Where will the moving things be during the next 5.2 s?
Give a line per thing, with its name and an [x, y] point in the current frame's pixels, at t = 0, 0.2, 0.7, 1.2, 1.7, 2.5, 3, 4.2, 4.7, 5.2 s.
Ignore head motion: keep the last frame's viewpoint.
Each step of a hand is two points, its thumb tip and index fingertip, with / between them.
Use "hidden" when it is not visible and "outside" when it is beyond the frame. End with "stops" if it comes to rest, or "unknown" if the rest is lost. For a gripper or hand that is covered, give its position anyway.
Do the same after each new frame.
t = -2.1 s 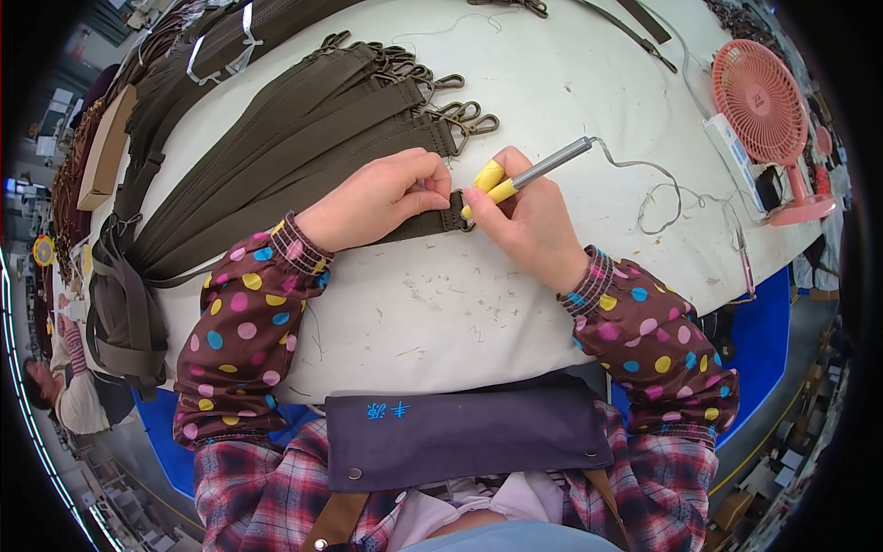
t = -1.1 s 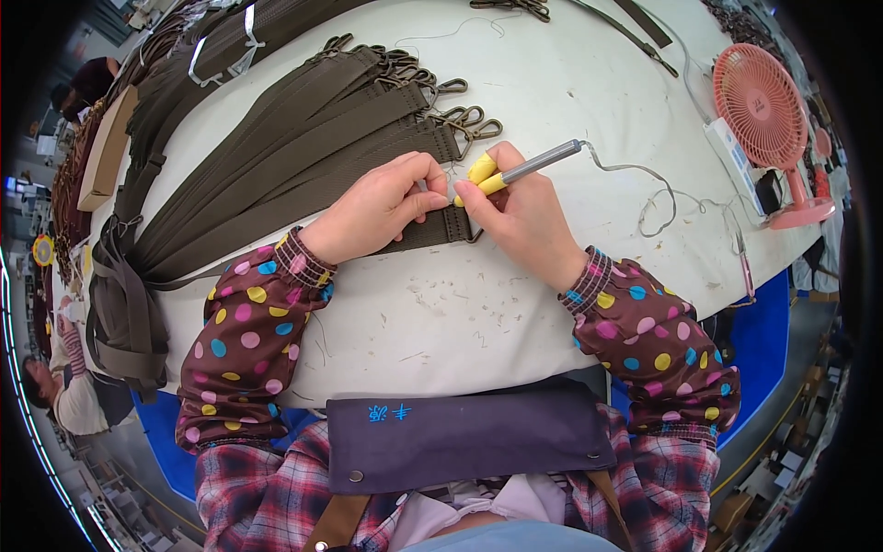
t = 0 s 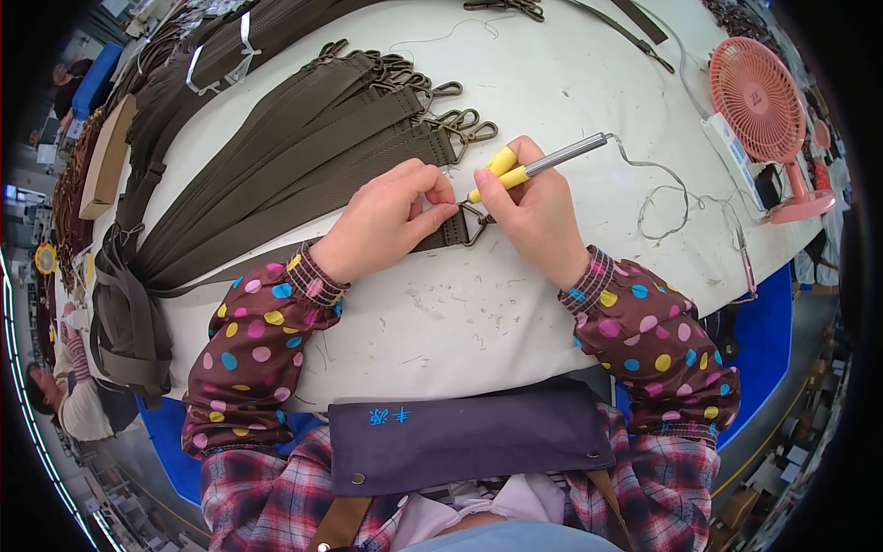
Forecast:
yellow and silver corded heat pen: [535, 167] [527, 172] [521, 173] [538, 168] [561, 164] [536, 173] [528, 177] [495, 148] [481, 155] [485, 155]
olive webbing strap with metal hook: [425, 240] [408, 241] [406, 241] [410, 241] [401, 266] [394, 274] stops
olive webbing strap with metal hook: [359, 166] [359, 166] [359, 166] [359, 166] [420, 214] [423, 216] [419, 215] [382, 226] stops
left hand: [447, 218]/[441, 202] [440, 200]/[431, 196] [436, 188]/[428, 192] [427, 194]/[416, 181] [431, 229]/[425, 189] [445, 217]/[430, 213] [443, 212]/[427, 207] [404, 214]/[424, 192] [405, 221]/[411, 209] [375, 198]/[384, 184]
right hand: [476, 175]/[498, 176] [468, 184]/[492, 180] [462, 187]/[486, 180] [477, 176]/[499, 175] [497, 163]/[518, 165] [478, 185]/[500, 183] [470, 196]/[495, 192] [456, 182]/[474, 171] [446, 191]/[466, 178] [448, 198]/[468, 181]

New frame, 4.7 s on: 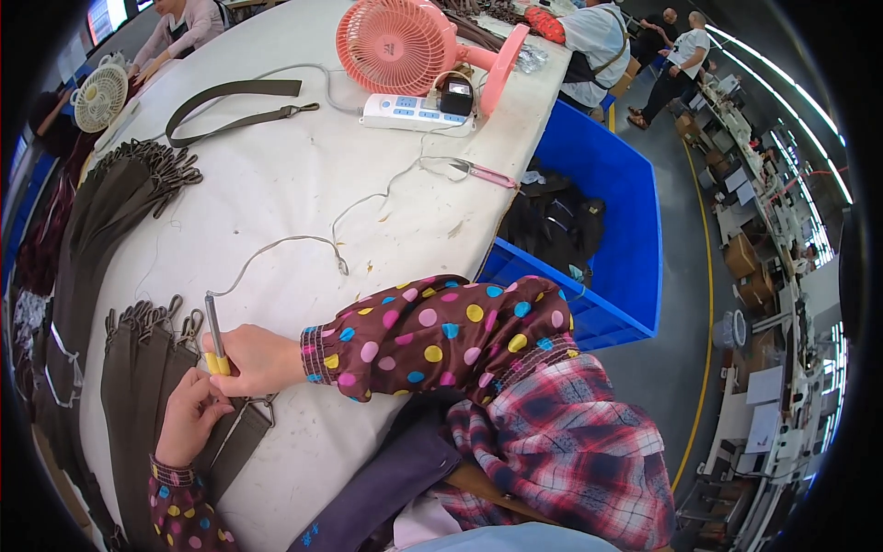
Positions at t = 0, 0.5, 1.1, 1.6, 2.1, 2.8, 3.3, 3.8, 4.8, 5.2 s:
yellow and silver corded heat pen: [217, 335] [217, 334] [244, 325] [245, 329] [247, 334] [247, 336] [242, 321] stops
olive webbing strap with metal hook: [218, 431] [215, 429] [223, 431] [225, 429] [227, 429] [226, 430] [230, 419] [230, 417] [224, 419] [233, 413]
left hand: [227, 409]/[220, 401] [198, 411]/[192, 400] [236, 402]/[230, 381] [241, 397]/[237, 390] [243, 392]/[234, 377] [241, 386]/[234, 377] [226, 377]/[219, 375] [226, 377]/[219, 375] [207, 381]/[198, 380] [230, 391]/[220, 387]
right hand: [217, 379]/[222, 358] [220, 382]/[224, 360] [229, 368]/[239, 353] [230, 373]/[241, 356] [232, 378]/[242, 359] [233, 378]/[242, 359] [222, 361]/[234, 342] stops

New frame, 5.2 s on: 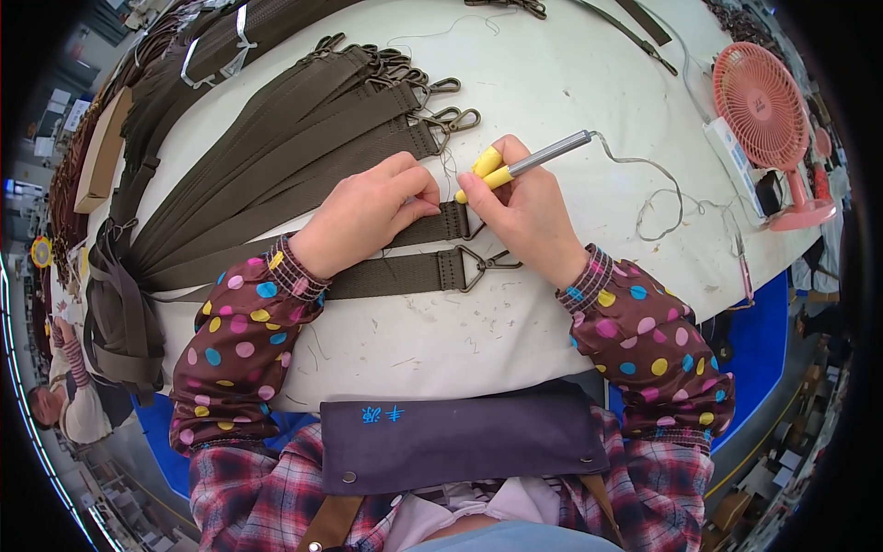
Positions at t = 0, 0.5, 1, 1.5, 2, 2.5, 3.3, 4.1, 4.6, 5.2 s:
yellow and silver corded heat pen: [523, 166] [519, 167] [516, 168] [534, 164] [543, 175] [521, 183] [531, 177] [523, 178] [525, 168] [519, 168]
left hand: [432, 211]/[425, 198] [432, 195]/[420, 186] [432, 194]/[418, 188] [424, 218]/[403, 190] [439, 238]/[430, 209] [430, 211]/[416, 210] [436, 216]/[437, 200] [442, 213]/[439, 205] [437, 187]/[430, 187] [439, 187]/[429, 186]
right hand: [462, 180]/[491, 177] [460, 182]/[486, 176] [458, 184]/[485, 176] [469, 174]/[492, 172] [477, 182]/[496, 179] [460, 203]/[482, 195] [469, 197]/[491, 188] [466, 199]/[491, 192] [463, 180]/[489, 177] [457, 180]/[486, 173]

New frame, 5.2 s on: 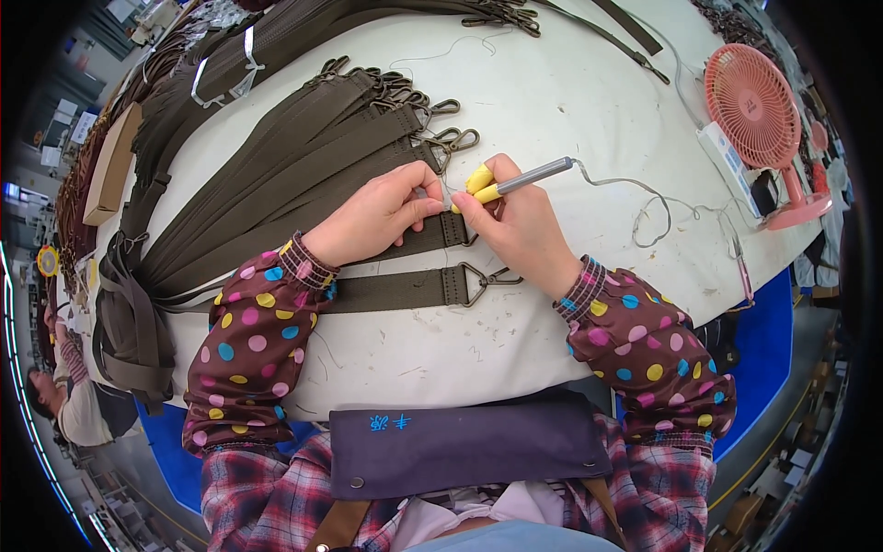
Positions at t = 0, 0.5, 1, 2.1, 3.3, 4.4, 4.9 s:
yellow and silver corded heat pen: [512, 184] [518, 180] [518, 185] [531, 194] [570, 204] [536, 196] [543, 199]
olive webbing strap with metal hook: [407, 241] [407, 243] [410, 250] [295, 262] [274, 293] [341, 312] [341, 312]
left hand: [438, 205]/[429, 204] [440, 213]/[432, 202] [443, 213]/[435, 205] [460, 224]/[435, 191] [466, 262]/[448, 254] [90, 169]/[66, 164] [230, 363]/[322, 280]
right hand: [454, 197]/[481, 190] [462, 190]/[488, 190] [464, 197]/[490, 194] [506, 196]/[497, 173] [527, 190]/[526, 178] [504, 185]/[511, 166] [507, 188]/[518, 167]

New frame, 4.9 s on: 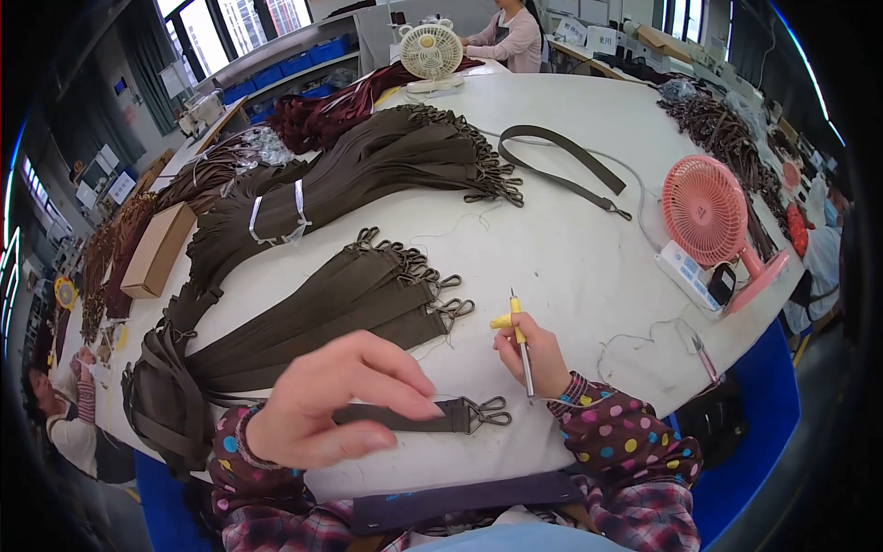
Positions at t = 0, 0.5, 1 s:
left hand: [376, 434]/[408, 407] [471, 542]/[516, 534] [458, 403]/[472, 399]

